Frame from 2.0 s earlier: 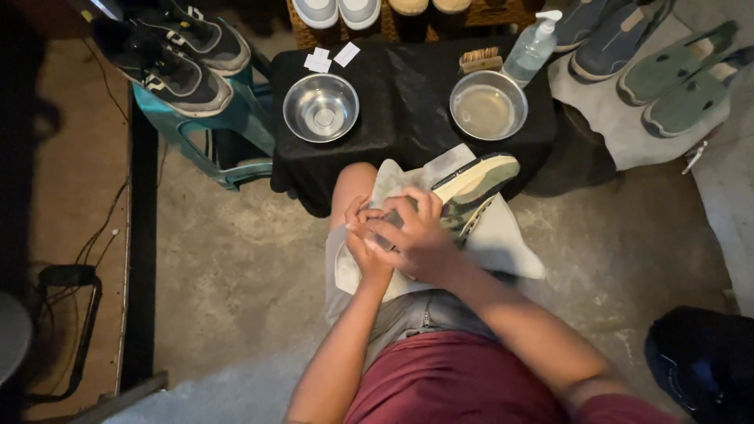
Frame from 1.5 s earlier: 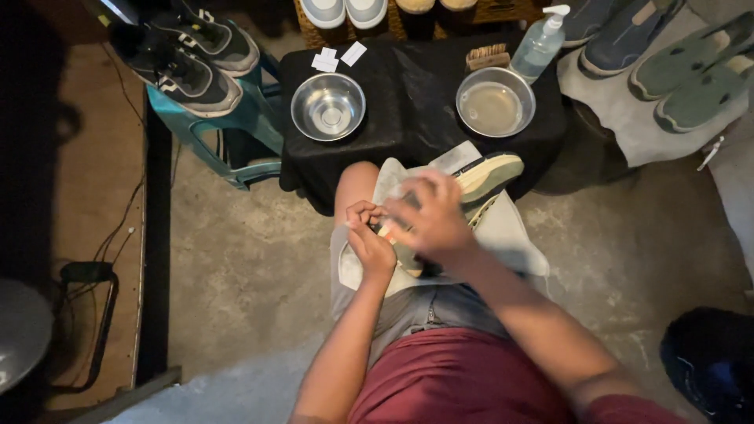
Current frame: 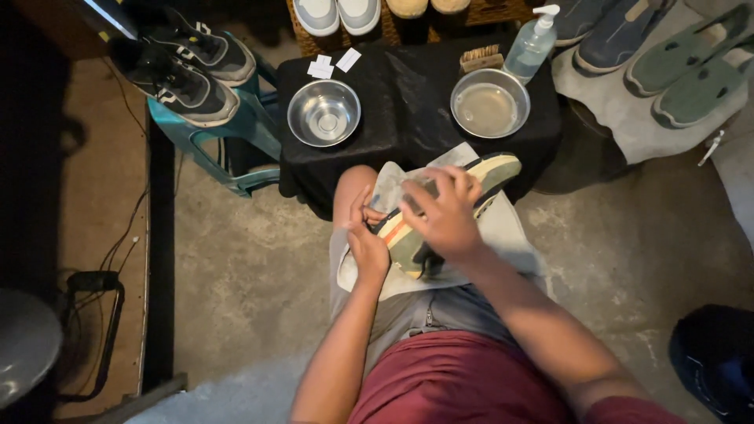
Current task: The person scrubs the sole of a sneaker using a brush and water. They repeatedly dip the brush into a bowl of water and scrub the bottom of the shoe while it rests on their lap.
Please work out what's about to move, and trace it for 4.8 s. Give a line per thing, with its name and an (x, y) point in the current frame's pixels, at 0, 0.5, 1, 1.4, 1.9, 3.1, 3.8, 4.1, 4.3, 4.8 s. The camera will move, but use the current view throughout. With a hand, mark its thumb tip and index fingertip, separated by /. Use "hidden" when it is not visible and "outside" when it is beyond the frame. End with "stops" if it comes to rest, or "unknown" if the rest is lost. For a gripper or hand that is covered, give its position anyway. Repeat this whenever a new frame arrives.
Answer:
dark scrubbing brush: (431, 194) (414, 210) (405, 216) (395, 223) (405, 218) (409, 208) (430, 190) (415, 208) (428, 194) (414, 208)
left hand: (342, 222)/(364, 189) (344, 233)/(373, 188) (349, 229)/(378, 190) (354, 222)/(377, 196) (352, 230)/(378, 194) (352, 211)/(376, 193) (354, 214)/(374, 195) stops
right hand: (402, 202)/(404, 186) (389, 217)/(388, 204) (378, 232)/(377, 218) (367, 244)/(364, 227) (378, 232)/(379, 207) (385, 217)/(383, 197) (408, 198)/(408, 178) (391, 222)/(386, 202) (406, 201)/(407, 183) (390, 216)/(389, 198)

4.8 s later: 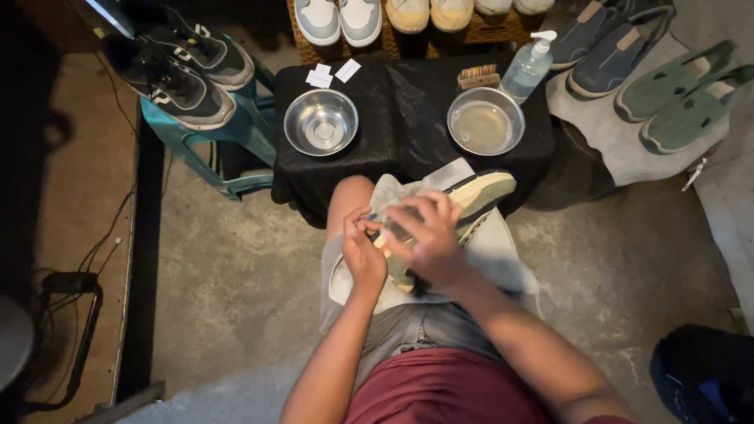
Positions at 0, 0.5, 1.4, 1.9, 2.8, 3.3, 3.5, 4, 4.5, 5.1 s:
dark scrubbing brush: (410, 223) (392, 236) (393, 242) (418, 223) (430, 210) (416, 216) (391, 229) (393, 232) (419, 220) (414, 217)
left hand: (349, 231)/(370, 211) (341, 232)/(362, 210) (345, 230)/(368, 213) (341, 232)/(367, 215) (345, 230)/(366, 216) (339, 234)/(365, 217) stops
right hand: (385, 230)/(385, 212) (368, 248)/(368, 232) (372, 265)/(365, 251) (391, 242)/(391, 232) (402, 221)/(404, 210) (388, 218)/(389, 211) (367, 235)/(365, 228) (369, 236)/(365, 229) (391, 222)/(389, 216) (390, 225)/(388, 223)

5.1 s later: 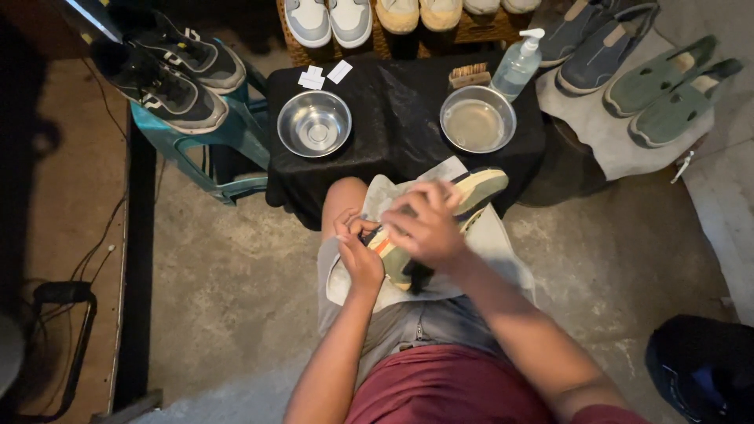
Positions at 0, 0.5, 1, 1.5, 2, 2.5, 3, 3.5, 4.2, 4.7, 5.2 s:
dark scrubbing brush: (411, 213) (396, 228) (400, 222) (427, 202) (473, 171) (487, 163) (491, 160) (481, 171) (481, 169) (499, 160) (470, 184)
left hand: (336, 238)/(359, 211) (334, 239)/(360, 211) (366, 256)/(367, 196) (361, 251)/(357, 198) (375, 251)/(366, 199) (373, 248)/(367, 201) (373, 250)/(368, 203) (370, 250)/(365, 204) stops
right hand: (387, 221)/(385, 220) (370, 234)/(368, 225) (373, 234)/(372, 216) (400, 213)/(397, 200) (447, 174)/(448, 158) (462, 164)/(463, 149) (467, 161)/(474, 143) (456, 168)/(460, 163) (462, 173)/(469, 160) (478, 155)/(487, 141) (435, 189)/(441, 169)

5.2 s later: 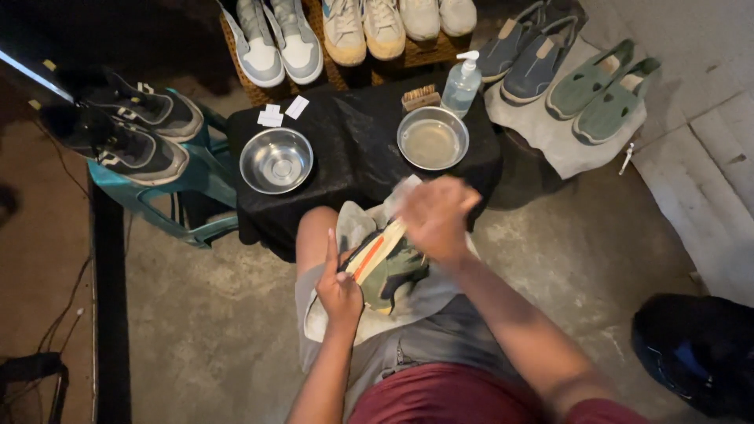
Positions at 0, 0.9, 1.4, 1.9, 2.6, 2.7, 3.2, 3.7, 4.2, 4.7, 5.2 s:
dark scrubbing brush: (426, 204) (400, 229) (443, 190) (447, 186) (425, 192) (441, 173) (425, 195) (384, 233) (394, 223) (367, 245) (380, 228)
left hand: (338, 282)/(327, 235) (337, 282)/(328, 235) (341, 283)/(330, 236) (339, 284)/(323, 237) (338, 281)/(322, 237) (343, 281)/(326, 235) (339, 279)/(320, 235) (338, 275)/(320, 233) (331, 282)/(323, 234) (317, 276)/(319, 230) (316, 289)/(321, 233)
right hand: (394, 213)/(397, 194) (378, 246)/(376, 244) (420, 191)/(421, 179) (423, 186)/(427, 177) (398, 204)/(405, 198) (419, 174)/(420, 165) (401, 201)/(403, 197) (362, 248)/(353, 230) (375, 233)/(367, 225) (347, 253)/(337, 237) (359, 240)/(352, 214)

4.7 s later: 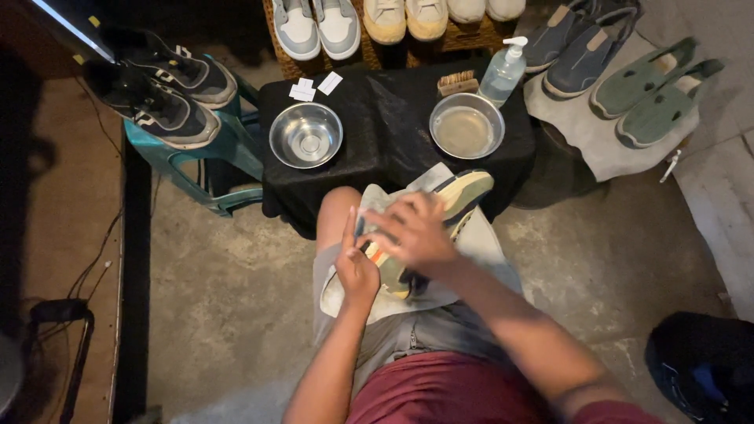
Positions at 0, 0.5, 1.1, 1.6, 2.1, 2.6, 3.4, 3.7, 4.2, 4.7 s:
dark scrubbing brush: (392, 228) (408, 213) (375, 252) (380, 251) (398, 224) (400, 225) (384, 248) (398, 224) (377, 251) (401, 226)
left hand: (341, 254)/(345, 209) (338, 267)/(346, 213) (320, 246)/(336, 208) (321, 256)/(359, 206) (318, 259)/(338, 203) (324, 264)/(341, 203) stops
right hand: (371, 234)/(363, 217) (385, 222)/(381, 195) (357, 269)/(351, 253) (360, 265)/(347, 247) (382, 232)/(373, 217) (381, 232)/(379, 224) (364, 259)/(355, 232) (377, 229)/(375, 197) (356, 264)/(348, 238) (375, 239)/(381, 198)

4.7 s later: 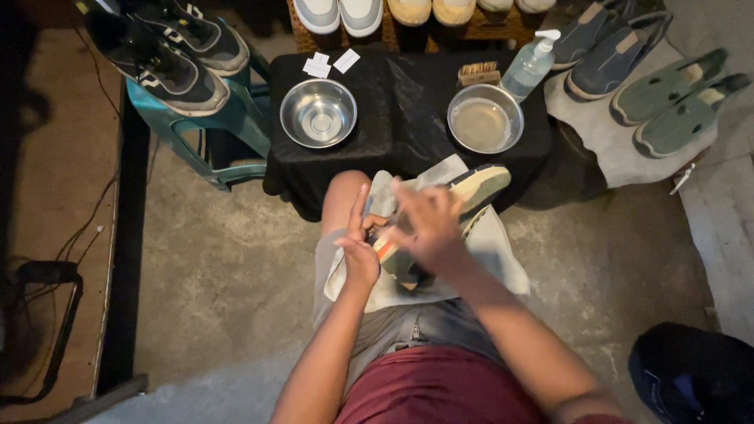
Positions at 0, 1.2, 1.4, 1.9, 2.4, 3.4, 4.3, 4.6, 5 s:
dark scrubbing brush: (413, 217) (387, 245) (434, 203) (386, 252) (447, 197) (387, 243) (377, 243) (414, 220) (451, 193)
right hand: (386, 228)/(396, 186) (360, 259)/(365, 214) (405, 205)/(411, 172) (353, 277)/(366, 219) (415, 207)/(426, 162) (355, 254)/(366, 213) (342, 261)/(365, 204) (387, 230)/(391, 189) (422, 204)/(431, 157)

